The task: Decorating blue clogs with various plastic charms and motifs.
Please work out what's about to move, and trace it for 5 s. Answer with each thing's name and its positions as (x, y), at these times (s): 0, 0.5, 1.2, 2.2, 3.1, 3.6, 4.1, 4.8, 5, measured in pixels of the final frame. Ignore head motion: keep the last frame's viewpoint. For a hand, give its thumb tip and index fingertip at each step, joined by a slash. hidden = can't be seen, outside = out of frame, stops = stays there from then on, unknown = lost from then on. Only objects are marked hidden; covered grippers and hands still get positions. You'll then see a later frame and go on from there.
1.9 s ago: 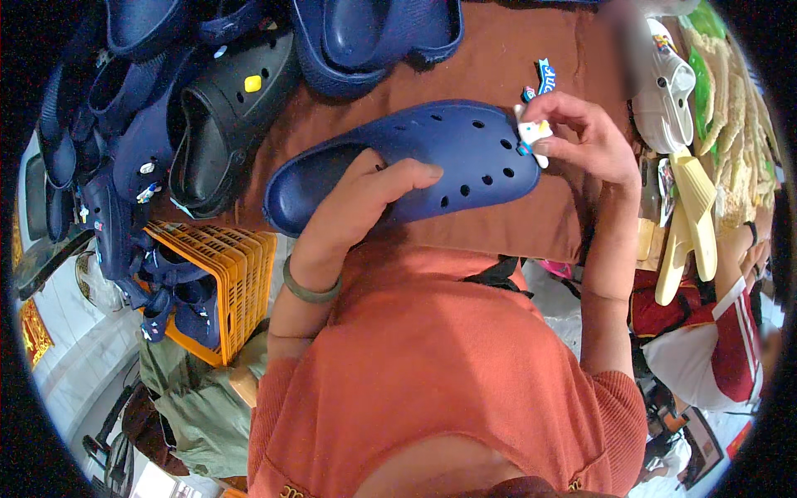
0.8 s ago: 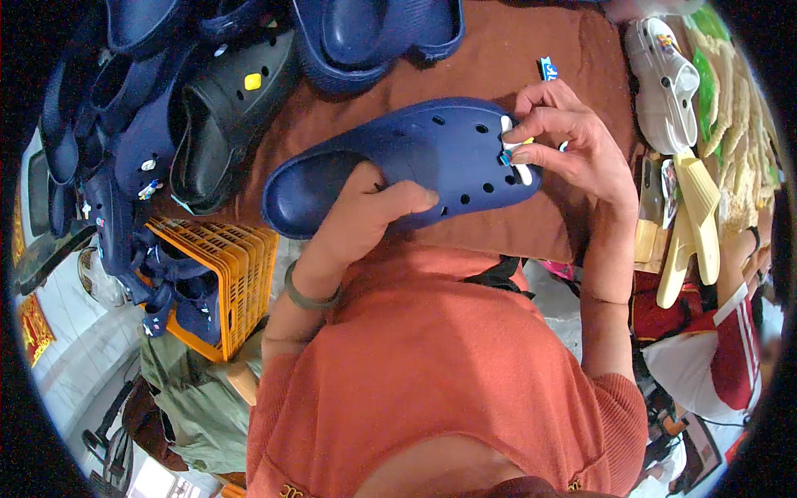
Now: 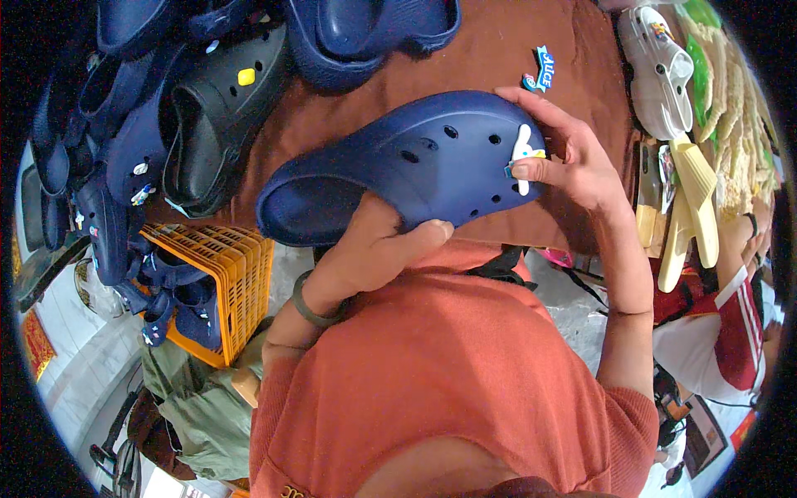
navy blue clog: (405, 168) (405, 160) (430, 119) (411, 123) (424, 148) (425, 152) (421, 138) (427, 156) (418, 158)
white bunny charm: (524, 157) (525, 151) (530, 94) stops
blue Alice banner charm: (544, 68) (544, 68) (543, 66) (534, 141) (578, 112) (504, 127) (477, 105) (507, 92) (473, 120)
left hand: (443, 226)/(453, 181) (447, 210)/(455, 181) (425, 131)/(440, 136) (458, 124)/(460, 129) (473, 219)/(489, 187) (468, 221)/(482, 171) (468, 201)/(479, 161) (461, 203)/(471, 168) (459, 206)/(479, 164)
right hand: (511, 180)/(497, 99) (513, 164)/(503, 90) (538, 74)/(546, 56) (534, 150)/(532, 126) (575, 109)/(570, 97) (498, 126)/(502, 89) (501, 120)/(489, 88) (529, 104)/(516, 84) (506, 130)/(488, 111)

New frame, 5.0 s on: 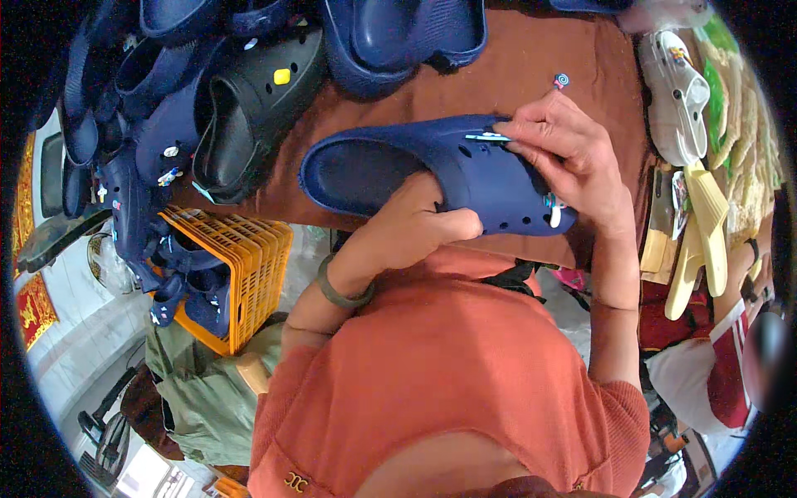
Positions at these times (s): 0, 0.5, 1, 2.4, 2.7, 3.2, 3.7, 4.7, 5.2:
navy blue clog: (440, 168) (437, 168) (435, 169) (447, 128) (443, 130) (436, 132) (436, 134) (437, 134) (447, 128)
blue Alice banner charm: (493, 137) (480, 146) (478, 153) (471, 90) stops
white heart charm: hidden hidden hidden (581, 156) (584, 145) (533, 148) (528, 150) (526, 160) (526, 146)
left hand: (474, 216)/(497, 179) (477, 222)/(494, 185) (474, 220)/(486, 201) (459, 130)/(474, 132) (461, 131)/(479, 131) (473, 135)/(479, 129) (483, 134)/(490, 129) (488, 158)/(491, 151) (467, 125)/(470, 128)
right hand: (525, 149)/(508, 129) (529, 171)/(497, 136) (526, 195)/(493, 153) (582, 162)/(585, 141) (576, 157)/(577, 141) (527, 159)/(541, 144) (560, 165)/(535, 148) (525, 163)/(539, 103) (549, 125)/(550, 93)

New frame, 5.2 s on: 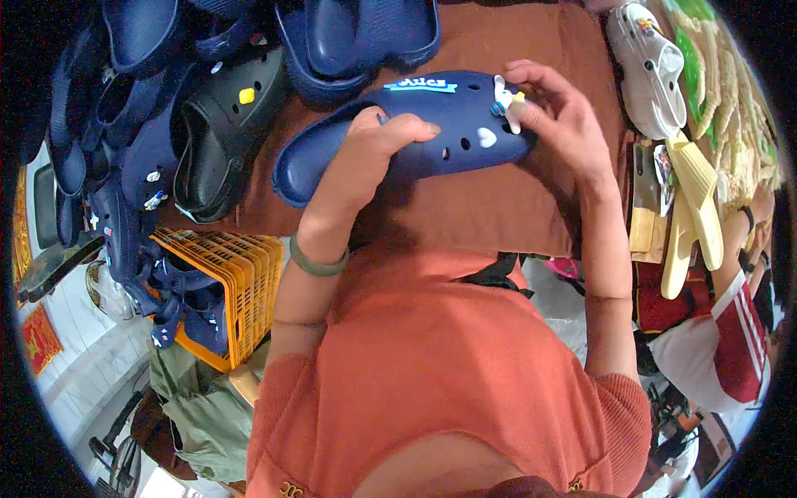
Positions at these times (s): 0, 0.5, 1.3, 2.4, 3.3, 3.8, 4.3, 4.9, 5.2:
navy blue clog: (406, 127) (404, 130) (391, 136) (395, 136) (396, 129) (403, 124) (403, 139) (405, 127) (413, 124)
small lollipop charm: (524, 66) (524, 66) (475, 166) (460, 150) (459, 150) hidden hidden hidden (462, 163)
left hand: (424, 121)/(430, 125) (430, 128)/(439, 118) (440, 111)/(453, 114) (435, 140)/(449, 131) (456, 143)/(449, 124) (440, 152)/(453, 144) (453, 161)/(442, 138) (460, 160)/(440, 140) (452, 156)/(437, 139)
right hand: (510, 110)/(510, 79) (536, 67)/(535, 50) (483, 171)/(481, 158) (459, 157)/(481, 175) (452, 150)/(476, 160) (521, 100)/(544, 109) (506, 100)/(494, 84) (509, 112)/(484, 58) (517, 129)/(489, 73)

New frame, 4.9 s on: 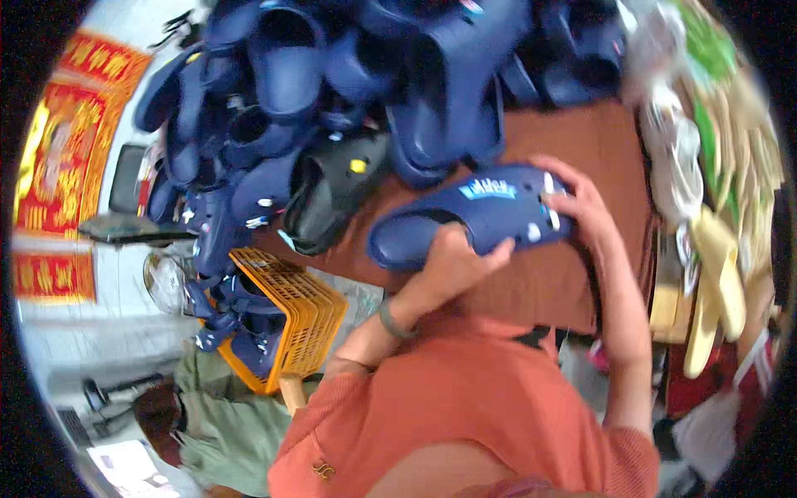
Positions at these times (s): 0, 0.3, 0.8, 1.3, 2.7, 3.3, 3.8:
navy blue clog: (471, 214) (476, 212) (472, 211) (470, 225) (464, 226) (467, 229) (464, 234)
white bunny charm: (550, 203) (551, 198) (548, 196) (557, 235) (549, 213) (547, 212) (567, 219)
left hand: (509, 243)/(496, 227) (502, 238)/(493, 226) (503, 231)/(493, 218) (506, 258)/(495, 234) (510, 256)/(509, 237) (506, 254)/(503, 238) (518, 259)/(501, 254)
right hand: (546, 206)/(533, 162) (552, 220)/(534, 174) (550, 209)/(553, 182) (551, 243)/(566, 222) (559, 238)/(551, 207) (568, 230)/(549, 210) (568, 229)/(569, 193)

